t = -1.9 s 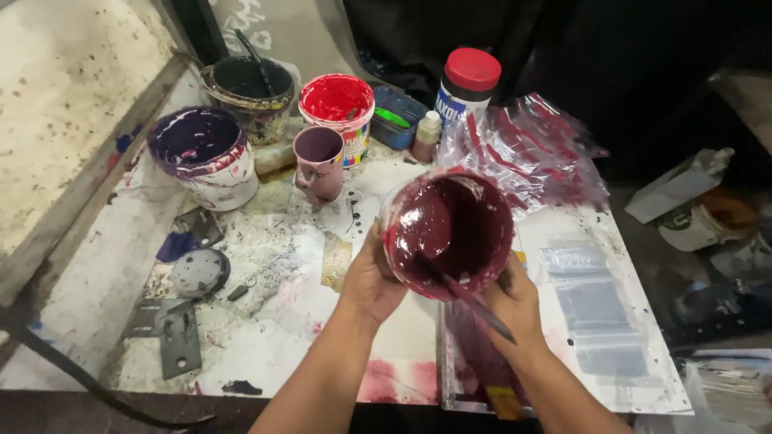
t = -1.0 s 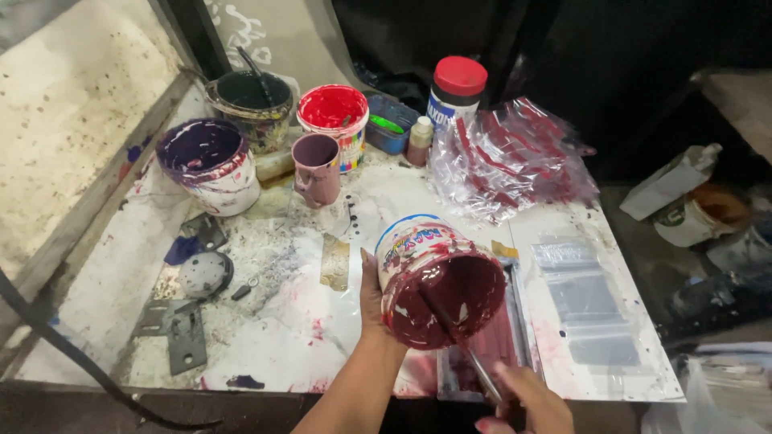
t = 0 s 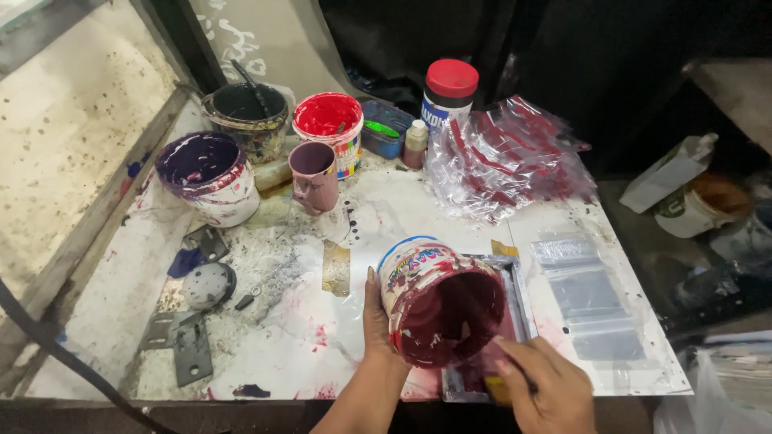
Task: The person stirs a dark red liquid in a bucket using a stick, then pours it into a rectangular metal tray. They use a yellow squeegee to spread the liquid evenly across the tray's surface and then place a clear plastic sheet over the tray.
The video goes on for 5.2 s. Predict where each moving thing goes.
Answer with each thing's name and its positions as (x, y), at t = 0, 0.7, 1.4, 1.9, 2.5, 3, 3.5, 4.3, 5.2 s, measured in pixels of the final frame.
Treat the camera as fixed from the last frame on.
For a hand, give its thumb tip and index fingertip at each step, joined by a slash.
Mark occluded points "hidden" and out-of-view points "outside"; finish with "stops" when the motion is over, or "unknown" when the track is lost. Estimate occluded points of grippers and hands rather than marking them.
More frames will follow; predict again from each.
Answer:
ink-stained stirring stick: (495, 350) (476, 359) (472, 357) (489, 351) (471, 360) (463, 355) (488, 325) (474, 359) (475, 356)
left hand: (375, 270)/(412, 262) (375, 272)/(408, 269) (374, 271)/(408, 269) (377, 274)/(405, 272) (377, 273)/(411, 273) (375, 273)/(409, 271) (374, 275)/(402, 274) (376, 272)/(409, 273) (376, 274)/(410, 273)
right hand: (503, 363)/(499, 340) (485, 383)/(476, 361) (493, 387)/(478, 359) (499, 366)/(489, 345) (497, 384)/(485, 364) (478, 380)/(467, 358) (506, 362)/(498, 332) (496, 382)/(484, 363) (492, 379)/(479, 359)

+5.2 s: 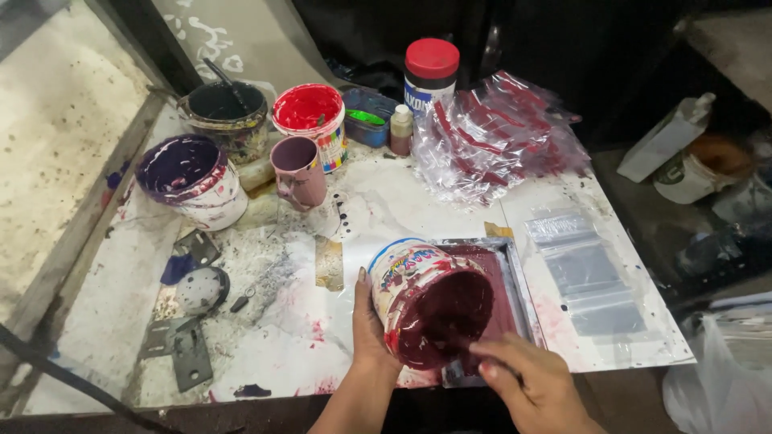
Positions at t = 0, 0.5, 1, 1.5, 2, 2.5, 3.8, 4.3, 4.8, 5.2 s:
ink-stained stirring stick: (470, 345) (484, 320) (463, 350) (479, 348) (479, 327) (466, 344) (485, 328) (472, 337) (468, 351) (492, 320)
right hand: (487, 367)/(474, 348) (504, 351)/(490, 328) (490, 374)/(470, 358) (488, 361)/(480, 345) (512, 356)/(496, 336) (504, 363)/(480, 349) (494, 353)/(488, 336) (511, 367)/(497, 343) (491, 372)/(477, 359) (512, 348)/(500, 329)

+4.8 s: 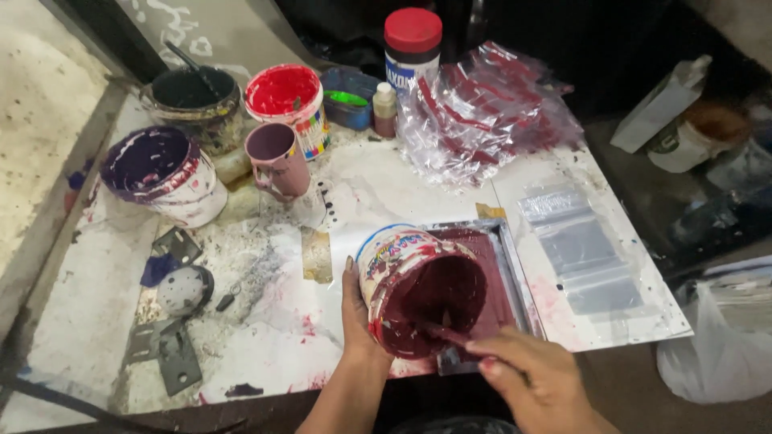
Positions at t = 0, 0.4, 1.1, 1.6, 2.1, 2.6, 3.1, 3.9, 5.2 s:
ink-stained stirring stick: (461, 341) (485, 308) (464, 336) (435, 336) (457, 345) (466, 315) (441, 341) (474, 310) (464, 330)
right hand: (486, 363)/(471, 349) (506, 336)/(494, 317) (480, 354)/(466, 340) (449, 368)/(437, 345) (472, 361)/(464, 345) (490, 352)/(477, 324) (460, 372)/(449, 352) (499, 343)/(486, 324) (514, 353)/(486, 337)

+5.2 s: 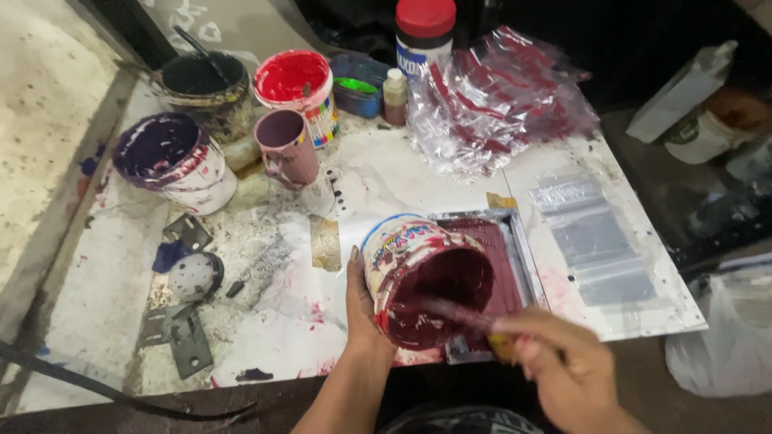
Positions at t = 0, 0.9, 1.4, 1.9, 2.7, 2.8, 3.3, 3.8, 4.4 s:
ink-stained stirring stick: (475, 319) (481, 315) (471, 326) (473, 322) (486, 318) (468, 329) (478, 329) (474, 348) (477, 333)
right hand: (526, 343)/(497, 326) (514, 337)/(496, 319) (508, 344)/(483, 333) (493, 342)/(479, 330) (500, 335)/(488, 321) (499, 349)/(479, 339) (500, 346)/(488, 334) (517, 384)/(495, 365) (507, 358)/(491, 347)

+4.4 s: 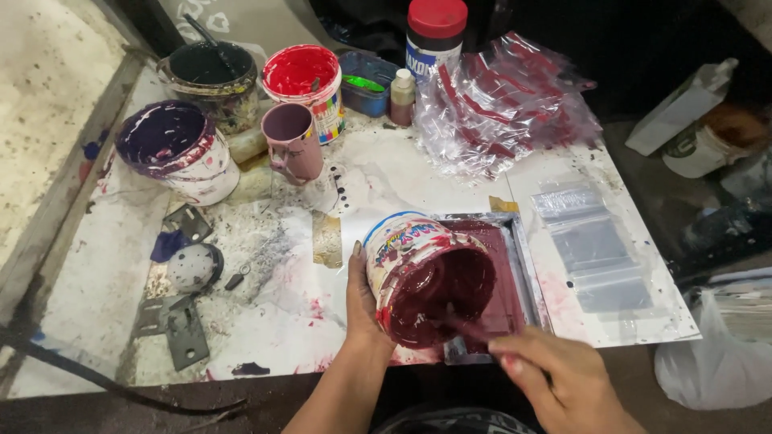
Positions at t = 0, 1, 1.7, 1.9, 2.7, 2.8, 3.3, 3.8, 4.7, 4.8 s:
white bucket of dark red ink: (429, 280) (427, 281) (420, 276) (418, 268) (423, 264) (420, 261) (428, 249) (417, 244) (403, 250) (403, 252)
ink-stained stirring stick: (480, 334) (477, 330) (497, 314) (510, 300) (506, 294) (514, 285) (520, 263) (572, 245) (535, 264) (534, 265)
left hand: (360, 244)/(394, 241) (359, 246)/(394, 246) (353, 247)/(386, 241) (352, 241)/(384, 235) (353, 238)/(390, 230) (351, 235)/(388, 227) (359, 225)/(396, 215) (351, 226)/(384, 211) (334, 234)/(370, 222) (333, 236)/(367, 221)
right hand: (509, 360)/(493, 348) (510, 350)/(487, 338) (539, 333)/(520, 320) (569, 324)/(549, 313) (557, 315)/(543, 305) (578, 306)/(559, 300) (602, 280)/(583, 283) (668, 273)/(643, 273) (579, 274)/(563, 273) (577, 274)/(561, 274)

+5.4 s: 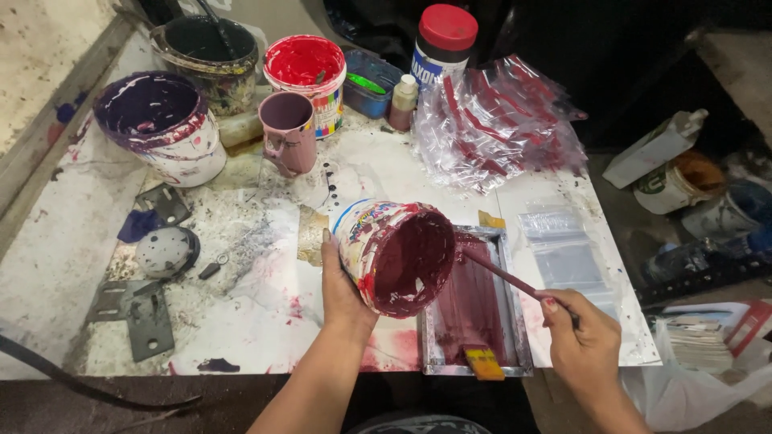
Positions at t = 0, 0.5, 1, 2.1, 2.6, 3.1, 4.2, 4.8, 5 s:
white bucket of dark red ink: (396, 258) (394, 258) (396, 259) (411, 249) (405, 243) (403, 185) (391, 145) stops
ink-stained stirring stick: (514, 282) (511, 284) (513, 284) (535, 297) (414, 141) stops
left hand: (329, 233)/(362, 225) (326, 234)/(361, 226) (329, 234)/(363, 225) (345, 225)/(375, 220) (336, 225)/(372, 214) (341, 177)/(344, 186) (356, 197)/(352, 202) (355, 264)/(422, 261) (365, 274)/(420, 270)
right hand: (552, 302)/(538, 295) (544, 301)/(531, 298) (542, 304)/(531, 299) (604, 354)/(586, 333) (489, 277)/(486, 232) (431, 236)/(415, 217) (487, 219)/(480, 221) (521, 340)/(515, 311) (517, 354)/(511, 318)

